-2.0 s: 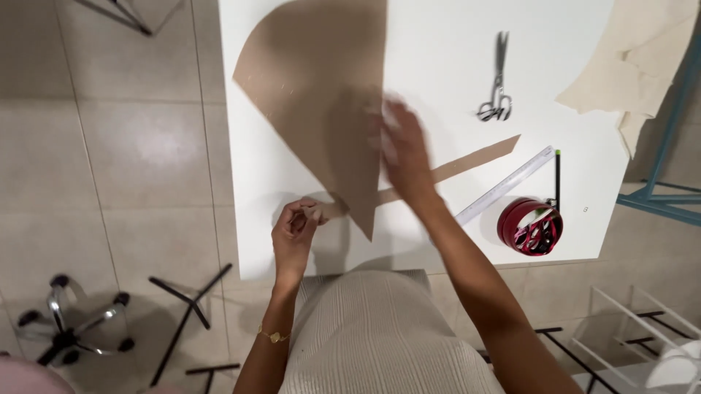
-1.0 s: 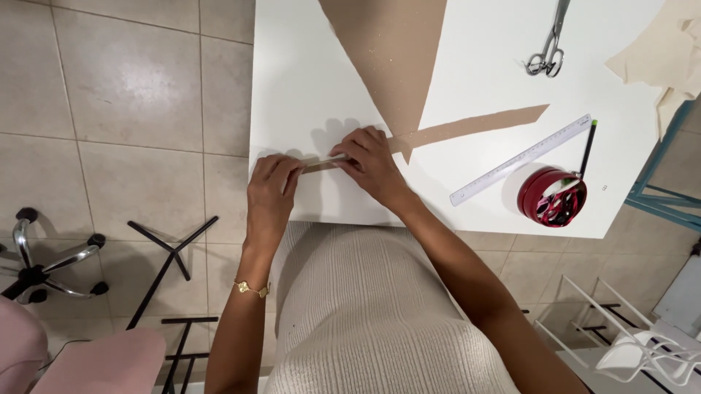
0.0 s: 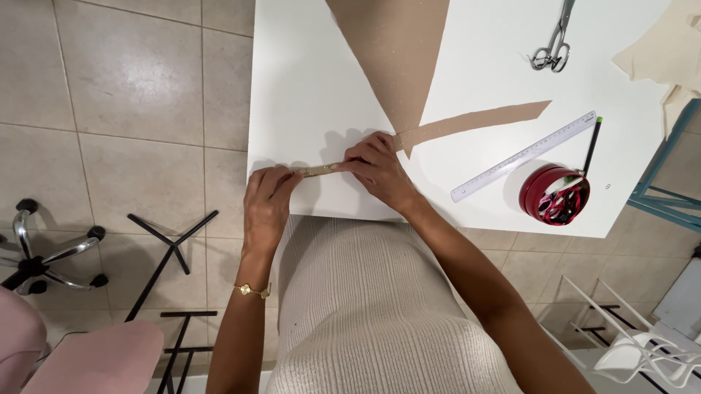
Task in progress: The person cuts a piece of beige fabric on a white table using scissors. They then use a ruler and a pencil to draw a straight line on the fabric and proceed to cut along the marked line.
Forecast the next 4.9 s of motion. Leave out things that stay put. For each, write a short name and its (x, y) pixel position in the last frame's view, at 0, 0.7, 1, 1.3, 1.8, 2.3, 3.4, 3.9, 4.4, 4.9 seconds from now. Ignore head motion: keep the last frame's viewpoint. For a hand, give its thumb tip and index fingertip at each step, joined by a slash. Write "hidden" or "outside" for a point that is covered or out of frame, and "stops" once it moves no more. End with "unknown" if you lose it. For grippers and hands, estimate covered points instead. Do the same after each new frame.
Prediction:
left hand: (290, 175)/(298, 173) (291, 169)/(295, 166) (289, 168)/(293, 166) (289, 170)/(295, 170) (288, 180)/(297, 171) (304, 164)/(300, 161) (301, 172)/(298, 158) (308, 170)/(308, 155) (311, 174)/(310, 169) (313, 176)/(311, 176)
right hand: (343, 160)/(337, 166) (316, 160)/(317, 155) (318, 158)/(319, 157) (322, 156)/(321, 160) (324, 156)/(324, 163) (325, 156)/(323, 161) (314, 166)/(314, 163) (322, 166)/(323, 163) (332, 167)/(328, 166) (336, 167)/(335, 172)

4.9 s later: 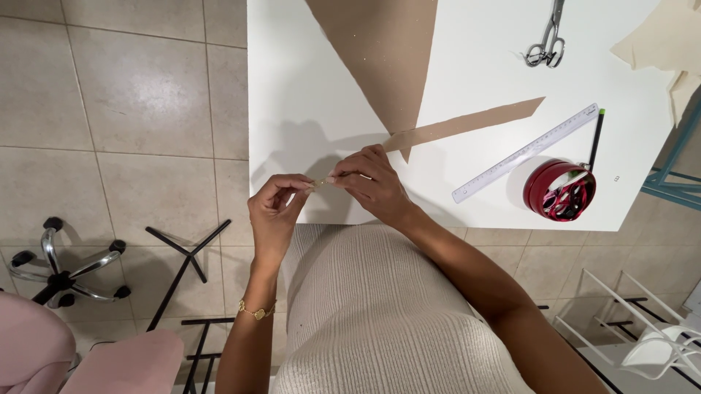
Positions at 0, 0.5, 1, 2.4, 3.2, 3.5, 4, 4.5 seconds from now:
large beige fabric piece: (378, 44) (378, 44) (378, 44) outside (366, 54) stops
long beige fabric strip: (419, 136) (421, 135) (395, 159) (463, 58) stops
clear plastic ruler: (526, 152) (526, 152) (526, 152) (526, 152) (536, 148) (548, 149) (506, 178) (466, 207)
black pencil with green end: (596, 140) (596, 140) (596, 140) (596, 140) (596, 140) (596, 140) (605, 128) (601, 146)
left hand: (312, 186)/(310, 187) (311, 185)/(309, 186) (271, 170)/(272, 164) (481, 1)/outside (497, 184)/(517, 162) (508, 191)/(533, 169) (463, 231)/(501, 200) (393, 244)/(452, 245)
right hand: (334, 176)/(333, 182) (336, 174)/(334, 177) (368, 169)/(368, 160) (600, 168)/(603, 165) (578, 186)/(587, 179) (579, 193)/(587, 183) (582, 167)/(590, 166) (617, 173)/(617, 165)

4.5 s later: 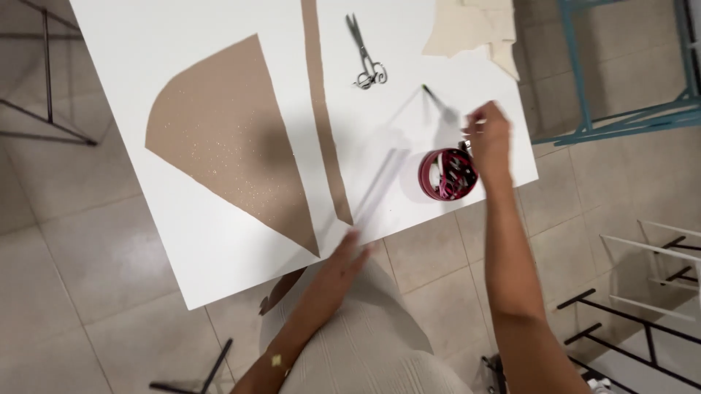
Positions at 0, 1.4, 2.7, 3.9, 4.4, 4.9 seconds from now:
clear plastic ruler: (367, 208) (199, 69) (241, 75) (313, 51) (310, 41) (316, 38)
black pencil with green end: (447, 112) (382, 109) (318, 62) (348, 38) outside outside
left hand: (326, 271)/(367, 245) (234, 144)/(216, 116) (196, 103)/(207, 88) (307, 108)/(291, 59) stops
right hand: (478, 126)/(471, 119) (373, 112)/(377, 111) (313, 68)/(307, 57) (351, 39)/(344, 21) (288, 2)/(279, 17) (248, 25)/(255, 39)

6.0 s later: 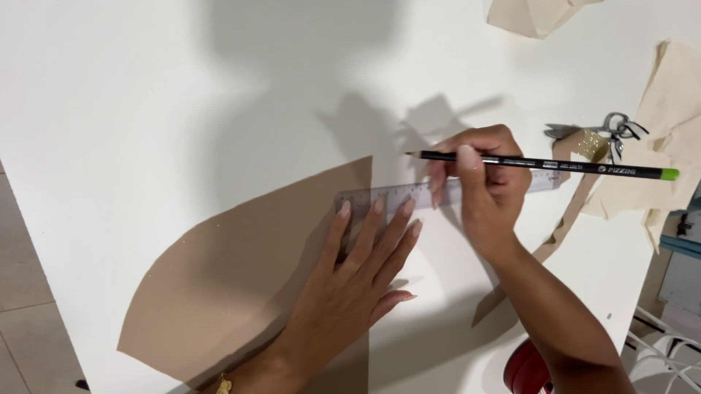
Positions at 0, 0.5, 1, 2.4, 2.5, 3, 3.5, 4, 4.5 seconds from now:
large beige fabric piece: (263, 293) (263, 293) (263, 293) (263, 293) (263, 293) (264, 288) (253, 269) stops
clear plastic ruler: (449, 190) (443, 234) (447, 234) (456, 232) (456, 232) (445, 233) (438, 264) stops
black pencil with green end: (542, 164) (533, 228) (539, 227) (442, 205) (449, 209) (466, 306) (445, 351) (442, 348) (476, 307)
left hand: (413, 296)/(420, 223) (410, 338)/(419, 270) (406, 330)/(416, 270) (403, 332)/(411, 277) (404, 331)/(412, 276) (340, 301)/(387, 247) (331, 237)/(353, 190) (367, 358)/(362, 301) (374, 357)/(366, 297)
right hand: (462, 148)/(448, 150) (476, 215)/(453, 213) (482, 212)/(458, 210) (362, 226)/(361, 232) (364, 220)/(358, 225) (435, 276)/(431, 261) (415, 328)/(408, 314) (412, 325)/(407, 309) (423, 292)/(402, 271)

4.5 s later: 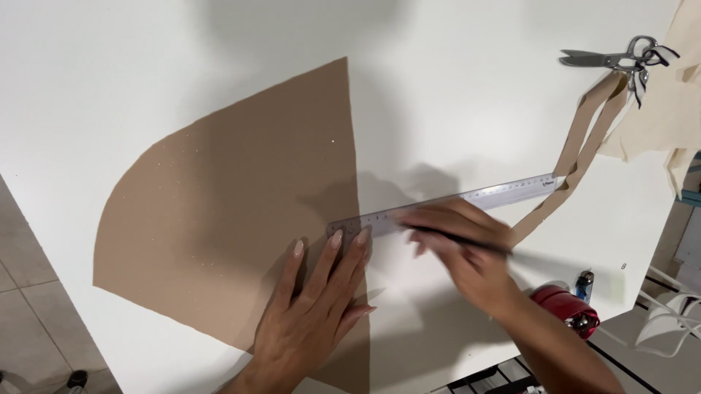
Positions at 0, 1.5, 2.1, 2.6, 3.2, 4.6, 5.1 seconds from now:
large beige fabric piece: (246, 210) (251, 213) (246, 202) (246, 204) (246, 204) (246, 204) (234, 188)
clear plastic ruler: (441, 208) (446, 209) (444, 244) (442, 247) (467, 238) (446, 252) (442, 297)
black pencil with green end: (482, 245) (444, 283) (448, 316) (439, 317) (465, 237) (443, 301) (437, 347)
left hand: (378, 304)/(368, 244) (350, 263)/(357, 209) (343, 245)/(337, 179) (389, 344)/(375, 286) (391, 337)/(379, 280) (377, 331)/(374, 283) (347, 253)/(352, 201)
right hand: (425, 233)/(403, 213) (433, 253)/(418, 239) (431, 299)/(419, 272) (429, 299)/(415, 271) (397, 233)/(381, 240) (417, 276)/(413, 262) (422, 335)/(408, 310)

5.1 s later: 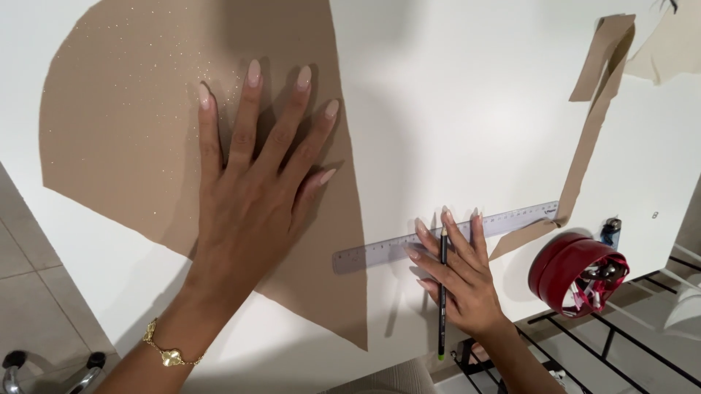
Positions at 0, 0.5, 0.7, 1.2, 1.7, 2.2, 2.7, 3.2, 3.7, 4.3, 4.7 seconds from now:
clear plastic ruler: (447, 236) (447, 236) (445, 237) (451, 233) (453, 233) (453, 230) (447, 238) (450, 273) (443, 275) stops
black pencil with green end: (442, 290) (440, 290) (440, 292) (496, 260) (426, 207) (433, 212) (455, 298) (445, 332) (443, 334) (427, 258) (425, 261)
left hand: (333, 166)/(337, 103) (376, 328)/(376, 283) (376, 323)/(377, 280) (381, 318)/(381, 274) (381, 317)/(380, 272) (381, 316)/(380, 274) (380, 325)/(381, 282) (369, 359)/(370, 317) (390, 352)/(377, 307) stops
right hand: (425, 279)/(410, 252) (424, 279)/(409, 251) (424, 278)/(409, 251) (428, 246)/(414, 227) (356, 232)/(360, 237) (362, 230)/(361, 230) (427, 265)/(424, 255) (421, 311)/(414, 288) (422, 306)/(416, 287) (367, 274)/(367, 283) (364, 271)/(365, 281)

